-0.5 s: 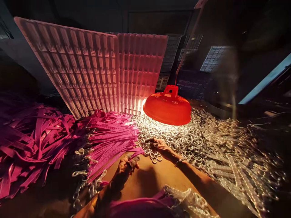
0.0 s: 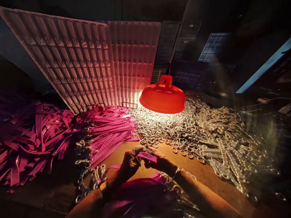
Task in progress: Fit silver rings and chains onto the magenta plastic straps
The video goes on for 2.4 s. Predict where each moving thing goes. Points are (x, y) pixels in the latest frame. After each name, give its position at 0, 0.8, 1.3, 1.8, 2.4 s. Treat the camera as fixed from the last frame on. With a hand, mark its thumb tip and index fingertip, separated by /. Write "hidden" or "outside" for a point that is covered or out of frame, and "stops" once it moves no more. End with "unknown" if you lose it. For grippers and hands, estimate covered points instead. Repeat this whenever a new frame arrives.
magenta strap with silver clasp: (145, 156) (136, 148) (133, 166) (134, 170) (132, 170)
left hand: (148, 155)/(150, 154) (137, 147)/(140, 152) (142, 145)/(142, 150) (141, 144)/(138, 149) (144, 146)/(141, 151)
right hand: (146, 151)/(143, 154) (142, 150)/(142, 150) (144, 137)/(145, 139) (145, 140)/(147, 144) (144, 141)/(145, 143)

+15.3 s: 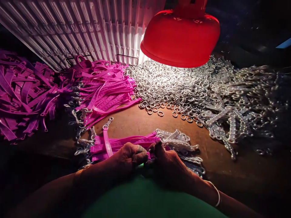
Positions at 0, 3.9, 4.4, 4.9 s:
silver ring: hidden hidden (175, 82) (157, 109)
right hand: (147, 159)/(152, 161) (164, 78)/(160, 78) (171, 87)/(166, 86) (158, 107)/(160, 111)

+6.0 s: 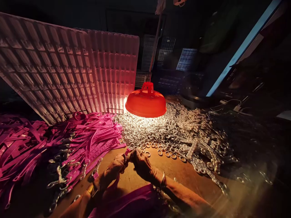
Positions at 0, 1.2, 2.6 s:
magenta strap with silver clasp: (120, 173) (118, 176) (95, 216)
silver ring: (130, 153) (134, 153) (143, 210)
left hand: (134, 154)/(129, 162) (134, 155)/(131, 161) (142, 209)/outside
right hand: (134, 162)/(132, 160) (135, 150)/(134, 153) outside

